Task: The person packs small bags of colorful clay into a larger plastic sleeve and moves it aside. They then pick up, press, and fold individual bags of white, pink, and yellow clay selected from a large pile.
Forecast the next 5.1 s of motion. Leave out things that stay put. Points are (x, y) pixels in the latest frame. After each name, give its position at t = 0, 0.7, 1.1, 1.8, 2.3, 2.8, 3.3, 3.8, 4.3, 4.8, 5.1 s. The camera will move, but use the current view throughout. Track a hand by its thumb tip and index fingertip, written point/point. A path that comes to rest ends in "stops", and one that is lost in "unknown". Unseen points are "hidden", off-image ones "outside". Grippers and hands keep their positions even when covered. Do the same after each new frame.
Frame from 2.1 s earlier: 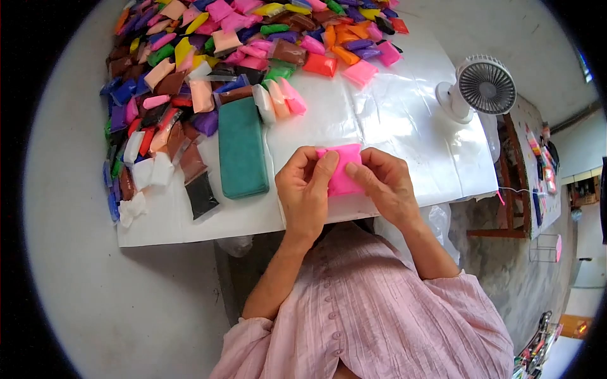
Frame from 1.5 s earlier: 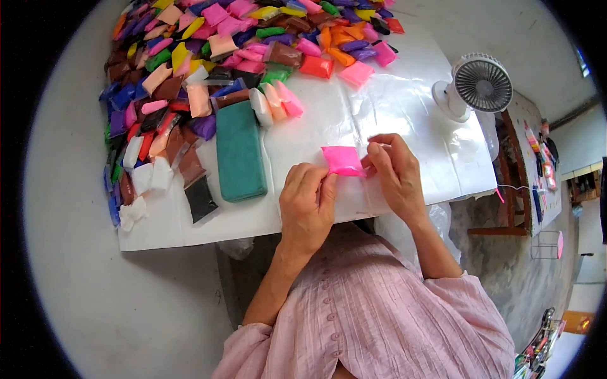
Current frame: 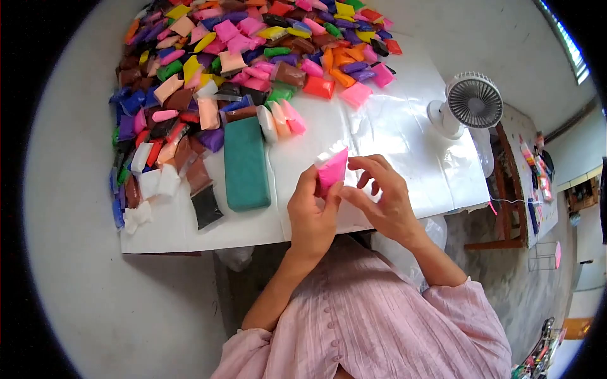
bright pink clay bag: (332, 171) (305, 110) stops
yellow clay bag: (191, 67) (191, 67) (191, 67) (191, 67) (191, 67) (191, 67) (190, 49) (315, 162) (320, 171) (327, 174) (319, 171)
left hand: (339, 187)/(326, 167) (324, 179)/(325, 169) (328, 178)/(330, 174) (330, 177)/(332, 175) (330, 180)/(332, 175) (329, 181)/(332, 176) (327, 178)/(330, 175) (317, 175)/(317, 164) (320, 177)/(320, 167) (324, 177)/(327, 172) (314, 171)/(318, 172)
right hand: (342, 193)/(351, 166) (311, 125)/(307, 99) (308, 127)/(302, 99) (349, 150)/(348, 131) (326, 116)/(323, 100) (197, 65)/(211, 58) (196, 50)/(206, 49) (331, 164)/(332, 159) (330, 168)/(336, 165) (329, 164)/(334, 162) (331, 175)/(330, 172)

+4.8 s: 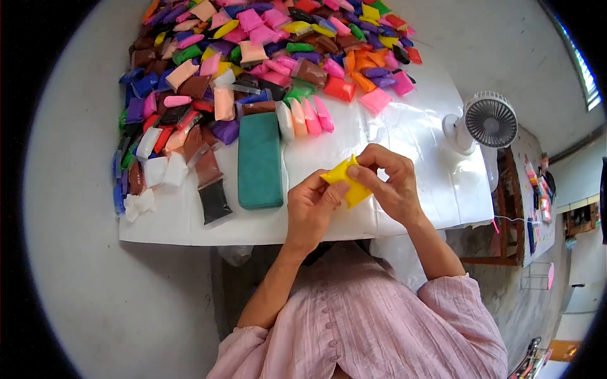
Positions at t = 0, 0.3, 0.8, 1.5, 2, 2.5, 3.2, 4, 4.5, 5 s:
yellow clay bag: (347, 181) (338, 177) (346, 180) (355, 181) (351, 184) (355, 177) (355, 182) (354, 188) (361, 188) (365, 184)
left hand: (344, 184)/(345, 178) (334, 177)/(337, 178) (330, 173)/(335, 174) (346, 181)/(348, 177) (344, 179)/(345, 182) (346, 179)/(349, 177) (343, 176)/(347, 179) (343, 174)/(349, 175) (354, 185)/(353, 186) (347, 185)/(354, 185)
right hand: (350, 171)/(354, 170) (350, 183)/(348, 179) (352, 188)/(360, 189) (364, 181)/(363, 183) (359, 184)/(364, 191) (365, 177)/(365, 189) (365, 185)/(361, 189) (363, 191)/(363, 193) (370, 187)/(369, 195) (377, 182)/(374, 190)

